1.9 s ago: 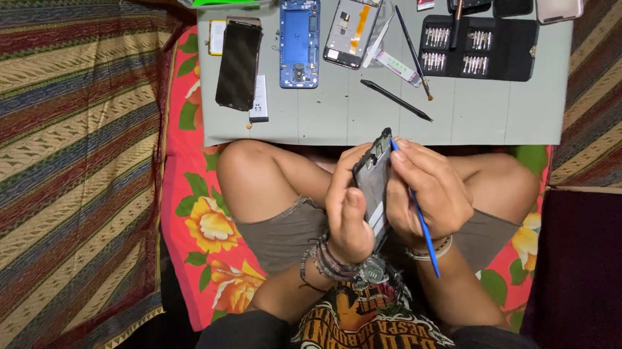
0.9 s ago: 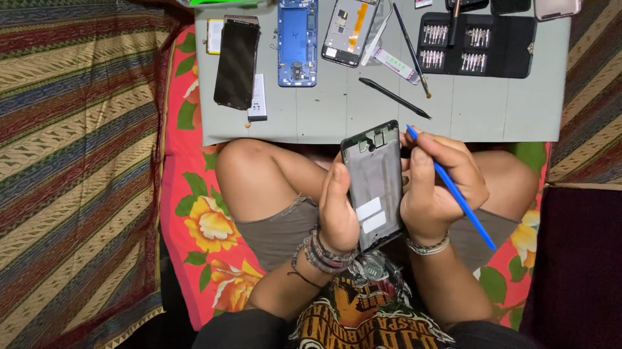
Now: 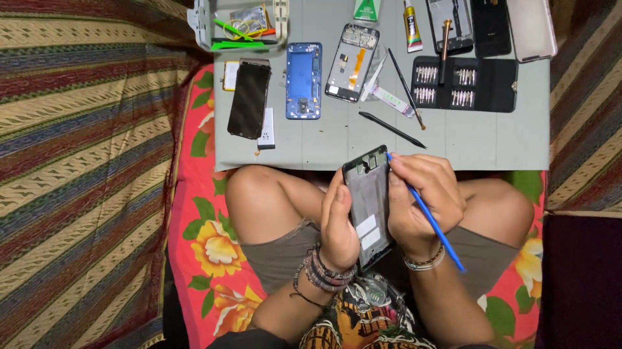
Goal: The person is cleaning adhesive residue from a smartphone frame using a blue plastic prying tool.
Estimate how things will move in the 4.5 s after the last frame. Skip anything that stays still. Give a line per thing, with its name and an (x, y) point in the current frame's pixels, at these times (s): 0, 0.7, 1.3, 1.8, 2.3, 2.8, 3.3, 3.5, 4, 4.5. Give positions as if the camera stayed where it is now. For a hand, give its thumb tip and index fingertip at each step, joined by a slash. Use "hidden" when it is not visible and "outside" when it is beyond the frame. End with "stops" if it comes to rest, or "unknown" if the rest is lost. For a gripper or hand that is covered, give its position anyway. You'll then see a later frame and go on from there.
gray smartphone frame with black edges: (368, 207) (362, 201) (360, 206) (357, 202) (357, 207) (366, 211) (368, 216) (367, 217) (371, 222) (367, 213)
blue plastic prying tool: (427, 212) (449, 207) (447, 197) (442, 177) (462, 202) (457, 216) (446, 218) (447, 220) (441, 232) (420, 219)
left hand: (344, 190)/(364, 159) (323, 172)/(374, 161) (319, 168)/(372, 158) (324, 151)/(385, 170) (314, 156)/(387, 174) (331, 173)/(379, 168) (331, 182)/(375, 181) (329, 180)/(384, 182) (335, 193)/(365, 178) (334, 181)/(360, 161)
right hand: (390, 165)/(390, 163) (428, 176)/(414, 156) (410, 168)/(414, 166) (412, 160)/(411, 162) (434, 179)/(431, 175) (420, 186)/(424, 183) (417, 190)/(420, 186) (419, 195)/(425, 188) (410, 199)/(418, 193) (390, 187)/(395, 183)

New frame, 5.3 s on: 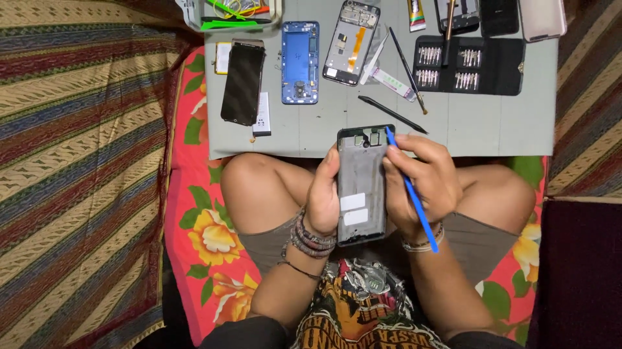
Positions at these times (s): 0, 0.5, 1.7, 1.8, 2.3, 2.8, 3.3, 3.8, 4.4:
gray smartphone frame with black edges: (363, 185) (367, 171) (362, 173) (358, 169) (362, 174) (366, 178) (366, 176) (364, 177) (361, 180)
blue plastic prying tool: (411, 190) (418, 173) (395, 177) (388, 173) (427, 171) (438, 175) (437, 159) (446, 160) (450, 153)
left hand: (330, 153)/(358, 141) (331, 142)/(361, 129) (337, 147)/(359, 130) (328, 144)/(354, 130) (325, 142)/(356, 130) (338, 143)/(371, 129) (333, 143)/(368, 132) (328, 133)/(380, 135) (336, 141)/(372, 132)
right hand: (383, 153)/(386, 151) (388, 137)/(387, 132) (369, 143)/(371, 134) (361, 142)/(360, 132) (396, 134)/(398, 131) (408, 135)/(409, 134) stops

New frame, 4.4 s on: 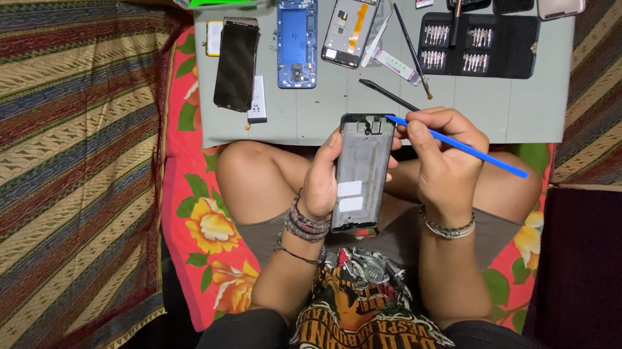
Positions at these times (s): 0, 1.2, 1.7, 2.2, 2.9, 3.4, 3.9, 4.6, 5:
gray smartphone frame with black edges: (362, 173) (359, 170) (362, 172) (359, 174) (364, 176) (358, 175) (354, 171) (354, 169) (342, 162)
blue plastic prying tool: (457, 145) (448, 150) (440, 154) (429, 166) (426, 169) (444, 163) (452, 165) (415, 174) (445, 177)
left hand: (336, 132)/(374, 122) (328, 127)/(373, 126) (331, 137)/(363, 125) (325, 143)/(356, 134) (331, 148)/(356, 130) (323, 136)/(374, 139) (320, 137)/(370, 142) (332, 138)/(357, 134) (311, 126)/(352, 119)
right hand: (413, 120)/(412, 121) (409, 127)/(406, 124) (401, 127)/(401, 127) (398, 134)/(397, 132) (387, 139)/(387, 141) (412, 135)/(410, 136) (408, 143)/(408, 142) (380, 142)/(379, 139) (405, 153)/(400, 148)

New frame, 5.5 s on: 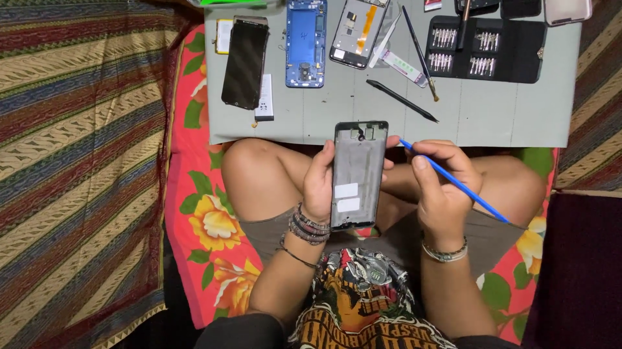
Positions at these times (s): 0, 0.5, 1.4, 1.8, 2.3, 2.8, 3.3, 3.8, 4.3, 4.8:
gray smartphone frame with black edges: (357, 174) (350, 175) (355, 173) (352, 173) (356, 178) (354, 178) (347, 167) (332, 141) (324, 131) (328, 121)
blue plastic prying tool: (453, 180) (430, 185) (447, 184) (430, 194) (441, 181) (460, 167) (463, 161) (420, 190) (438, 212) (436, 227)
left hand: (326, 135)/(379, 138) (317, 138)/(367, 134) (321, 136)/(372, 136) (321, 141)/(367, 136) (329, 148)/(358, 129) (322, 142)/(366, 129) (312, 129)/(360, 119) (292, 114)/(335, 88) (279, 104)/(328, 73) (279, 99)/(326, 60)
right hand: (418, 157)/(417, 150) (397, 163)/(395, 153) (415, 168)/(414, 154) (394, 168)/(392, 160) (405, 147)/(402, 139) (428, 149)/(426, 144) (426, 147)/(421, 141) (377, 168)/(373, 161) (384, 193)/(386, 183) (390, 194)/(390, 192)

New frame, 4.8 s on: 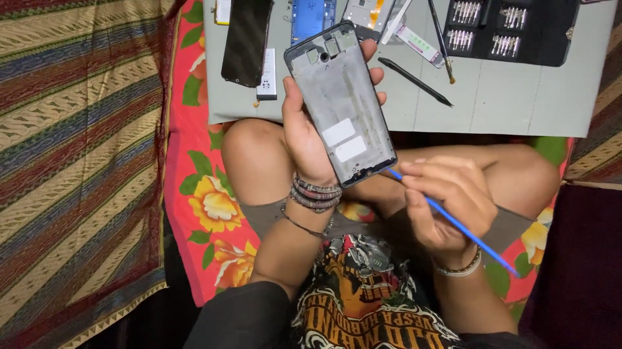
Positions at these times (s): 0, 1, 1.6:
gray smartphone frame with black edges: (340, 105) (363, 110) (365, 109)
blue plastic prying tool: (453, 221) (450, 185) (468, 168)
left hand: (289, 79)/(342, 38) (342, 86)/(322, 52) (348, 96)/(342, 73)
right hand: (404, 185)/(404, 183) (419, 165)/(410, 157) (433, 153)/(421, 156)

